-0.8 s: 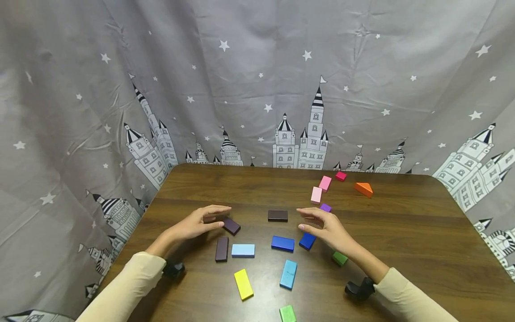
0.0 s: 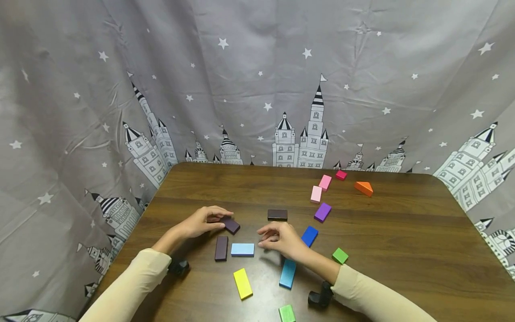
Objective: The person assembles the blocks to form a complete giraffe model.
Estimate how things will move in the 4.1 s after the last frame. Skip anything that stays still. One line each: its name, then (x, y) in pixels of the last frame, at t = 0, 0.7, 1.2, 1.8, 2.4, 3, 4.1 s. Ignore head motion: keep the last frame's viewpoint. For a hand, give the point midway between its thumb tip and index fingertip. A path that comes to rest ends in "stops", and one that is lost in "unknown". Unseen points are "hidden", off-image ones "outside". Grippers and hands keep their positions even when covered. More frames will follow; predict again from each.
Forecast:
dark purple rectangular block: (230, 224) (232, 225) (235, 224) (244, 230) (250, 235) stops
left hand: (219, 219) (220, 221) (222, 221) (229, 227) (235, 232) (235, 234) (235, 241)
right hand: (249, 238) (241, 249) (242, 250) (247, 250) stops

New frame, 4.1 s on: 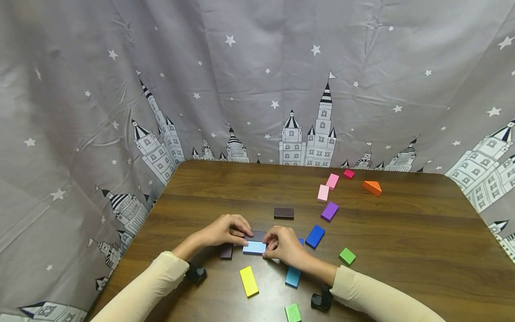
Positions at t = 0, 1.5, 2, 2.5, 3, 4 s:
dark brown rectangular block: (284, 213) (284, 213) (284, 213) (283, 218) (281, 228) (278, 237)
dark blue rectangular block: (301, 241) (301, 241) (301, 241) (301, 241) (301, 241) (292, 253)
right hand: (254, 248) (281, 211) (282, 215) (281, 220) (279, 229) (276, 238)

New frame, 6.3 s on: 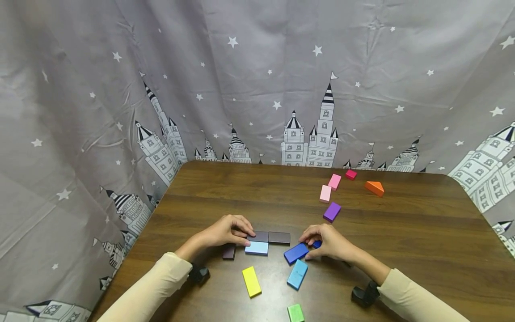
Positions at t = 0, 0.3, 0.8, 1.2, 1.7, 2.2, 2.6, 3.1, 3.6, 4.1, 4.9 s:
dark blue rectangular block: (296, 253) (296, 253) (295, 252) (292, 251) (286, 251) (282, 251) (280, 251) stops
right hand: (292, 248) (292, 249) (293, 250) (290, 248) (283, 251) (280, 253) (278, 253) (277, 252) (277, 251) (279, 249) (253, 271)

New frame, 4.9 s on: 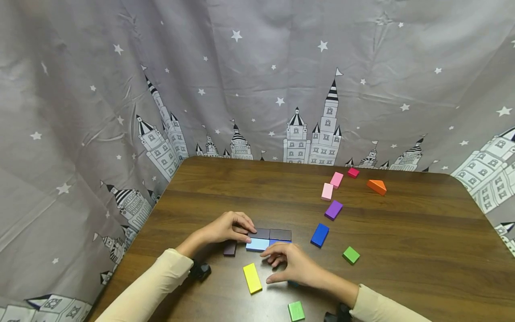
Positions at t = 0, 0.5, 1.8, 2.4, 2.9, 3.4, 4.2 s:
yellow rectangular block: (253, 278) (253, 278) (252, 279) (250, 270) (249, 267) (248, 264) (248, 262)
right hand: (254, 268) (245, 272) (245, 280) (243, 271) (242, 269) (241, 268) (242, 265)

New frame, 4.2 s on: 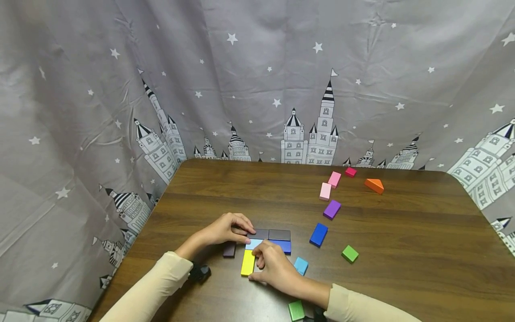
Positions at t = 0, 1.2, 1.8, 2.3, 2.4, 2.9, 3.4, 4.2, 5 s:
sky blue rectangular block: (301, 266) (301, 266) (298, 271) (297, 271) (296, 270) (289, 272) (287, 269) stops
right hand: (242, 265) (285, 261) (288, 271) (287, 272) (286, 272) (279, 272) (278, 270) stops

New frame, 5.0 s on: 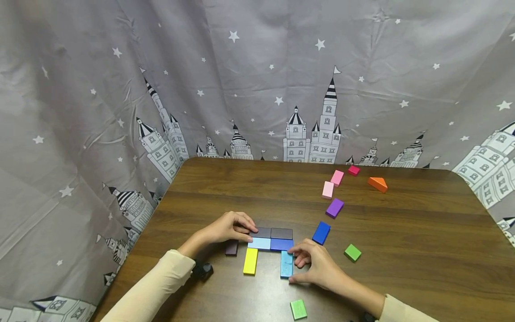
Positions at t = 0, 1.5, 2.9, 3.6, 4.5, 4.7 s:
light green square block: (299, 309) (298, 310) (256, 283) (249, 281) stops
right hand: (279, 266) (292, 309) (250, 285) (243, 283) stops

